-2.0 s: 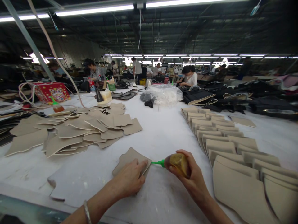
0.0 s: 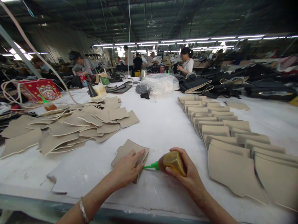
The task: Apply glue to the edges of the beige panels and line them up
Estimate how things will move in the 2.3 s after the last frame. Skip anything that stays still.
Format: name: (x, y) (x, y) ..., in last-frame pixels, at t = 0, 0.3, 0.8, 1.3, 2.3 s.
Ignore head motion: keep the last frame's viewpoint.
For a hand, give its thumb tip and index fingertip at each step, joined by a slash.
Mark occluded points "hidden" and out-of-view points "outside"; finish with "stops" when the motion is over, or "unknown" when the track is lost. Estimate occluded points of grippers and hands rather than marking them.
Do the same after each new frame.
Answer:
glue bottle with green nozzle: (171, 163) (172, 163) (173, 168) (172, 166) (174, 156)
right hand: (168, 168)/(172, 153) (168, 167)/(172, 153) (169, 170)/(175, 156) (169, 167)/(174, 156) (170, 157)/(175, 145)

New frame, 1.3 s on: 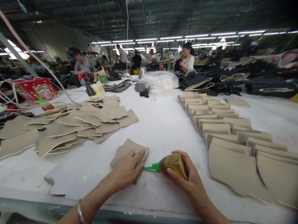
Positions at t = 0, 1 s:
glue bottle with green nozzle: (172, 166) (175, 156)
right hand: (169, 168)/(174, 155) (170, 157)/(175, 145)

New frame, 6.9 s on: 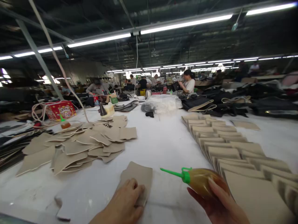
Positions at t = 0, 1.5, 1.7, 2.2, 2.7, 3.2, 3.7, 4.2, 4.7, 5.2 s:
glue bottle with green nozzle: (204, 182) (171, 179) (171, 179) (174, 174) (174, 181) (175, 180) (173, 194) (178, 189) (178, 184) (178, 175)
left hand: (138, 207)/(145, 194) (142, 185)/(150, 174) (143, 183)/(150, 176) (146, 186)/(149, 176) stops
right hand: (211, 184)/(207, 175) (167, 184)/(169, 166) (167, 182)/(168, 165) (168, 175)/(174, 164) (170, 182)/(174, 170) (171, 187)/(174, 172) (171, 200)/(172, 180) (174, 197)/(175, 177) (175, 191)/(176, 172) (175, 182)/(179, 166)

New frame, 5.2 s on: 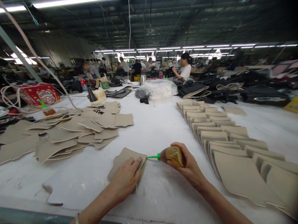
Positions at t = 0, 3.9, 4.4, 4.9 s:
glue bottle with green nozzle: (172, 156) hidden outside hidden
beige panel: (127, 165) (244, 203) (244, 203) (248, 200)

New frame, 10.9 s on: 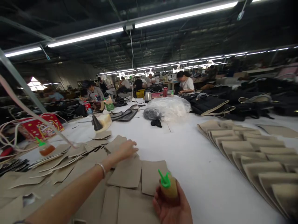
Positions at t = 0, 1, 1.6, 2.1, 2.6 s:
glue bottle with green nozzle: (169, 188) hidden outside outside hidden

